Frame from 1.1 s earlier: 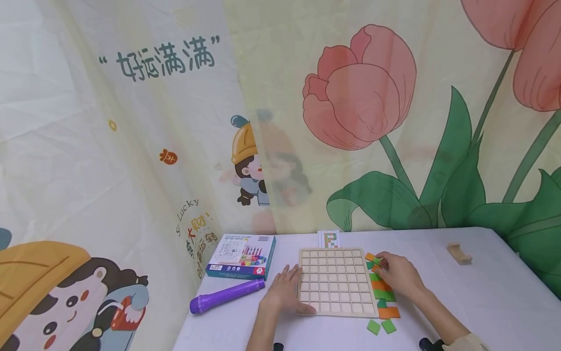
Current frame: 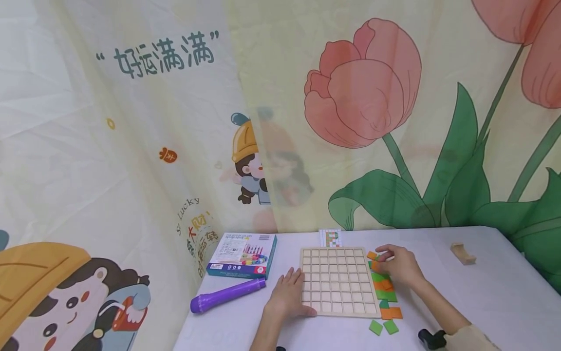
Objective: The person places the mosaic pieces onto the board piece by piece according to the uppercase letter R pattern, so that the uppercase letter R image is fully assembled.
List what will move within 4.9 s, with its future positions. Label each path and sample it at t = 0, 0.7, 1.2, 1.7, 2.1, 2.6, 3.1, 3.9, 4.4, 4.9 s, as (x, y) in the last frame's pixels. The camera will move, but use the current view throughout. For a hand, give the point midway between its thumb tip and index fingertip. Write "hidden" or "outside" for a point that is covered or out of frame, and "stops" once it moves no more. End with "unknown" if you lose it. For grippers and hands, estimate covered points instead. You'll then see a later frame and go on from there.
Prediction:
orange square tile: (375, 266) (360, 261) (343, 258) (333, 259) (329, 256) (323, 260) stops
right hand: (377, 260) (360, 254) (344, 253) (333, 253) (329, 250) (324, 252) (323, 255) (349, 244) (371, 249) (385, 260)

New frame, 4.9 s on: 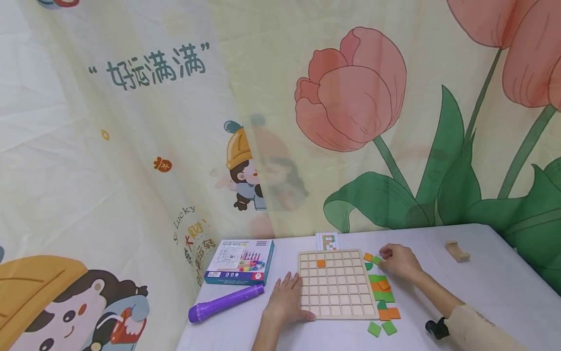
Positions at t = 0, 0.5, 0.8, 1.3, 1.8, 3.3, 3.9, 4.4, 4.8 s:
light green square tile: (377, 260) (377, 259) (377, 260) (374, 257) (357, 256) (328, 261) stops
right hand: (381, 260) (379, 260) (380, 260) (377, 255) (359, 251) (330, 258) (334, 258) (355, 250) (366, 253)

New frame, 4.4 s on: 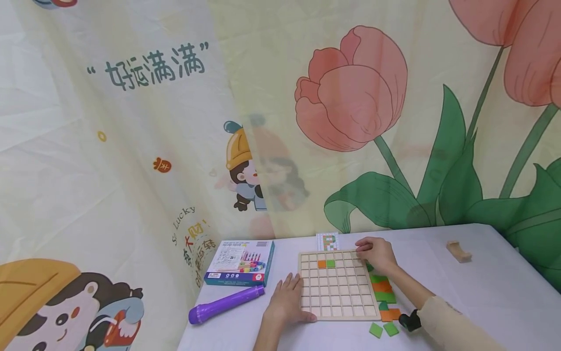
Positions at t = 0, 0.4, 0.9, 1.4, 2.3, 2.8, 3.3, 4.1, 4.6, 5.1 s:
orange square tile: (369, 257) (369, 257) (370, 257) (368, 255) (347, 258) (339, 262) stops
right hand: (356, 250) (367, 253) (371, 257) (370, 251) (347, 254) (340, 258) (341, 258) (361, 259) (368, 269) (369, 268)

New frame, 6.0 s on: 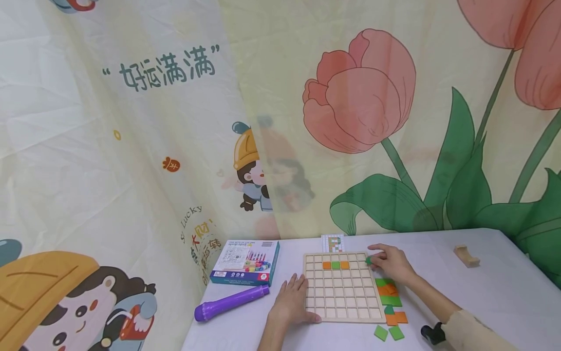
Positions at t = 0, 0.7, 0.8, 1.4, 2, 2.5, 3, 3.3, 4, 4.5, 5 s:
dark green quarter-circle tile: (369, 261) (368, 260) (367, 259) (356, 261) stops
light green square tile: (380, 283) (380, 283) (380, 283) (380, 283) (380, 283) (380, 283) (380, 283) (380, 283) (380, 281) (370, 273) (358, 271)
right hand: (370, 255) (367, 251) (365, 251) (355, 254) (352, 261) (357, 259) (368, 265) (375, 276) (377, 276) (369, 266) (357, 264)

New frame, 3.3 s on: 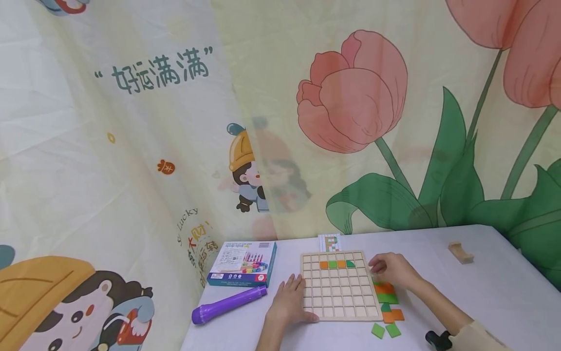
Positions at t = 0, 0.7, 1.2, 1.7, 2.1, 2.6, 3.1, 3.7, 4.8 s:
light green square tile: (376, 281) (376, 279) (366, 271) (354, 270) stops
right hand: (371, 275) (374, 274) (365, 264) (353, 263) (350, 265) (350, 266) (362, 264) (376, 273) (386, 309)

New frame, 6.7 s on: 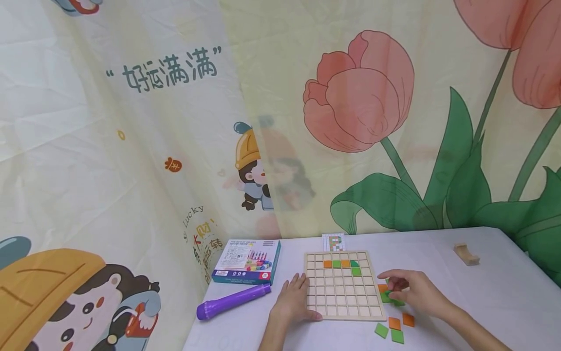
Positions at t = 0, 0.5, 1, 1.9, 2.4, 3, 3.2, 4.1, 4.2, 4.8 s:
dark green quarter-circle tile: (388, 294) (382, 289) (372, 286) (358, 281) stops
orange square tile: (395, 290) (395, 290) (395, 290) (395, 290) (395, 290) (395, 290) (395, 290) (395, 290) (394, 289) (398, 278)
right hand: (383, 290) (376, 287) (371, 279) (358, 274) (358, 276) (359, 275) (359, 274) (388, 275) (389, 277) (391, 287)

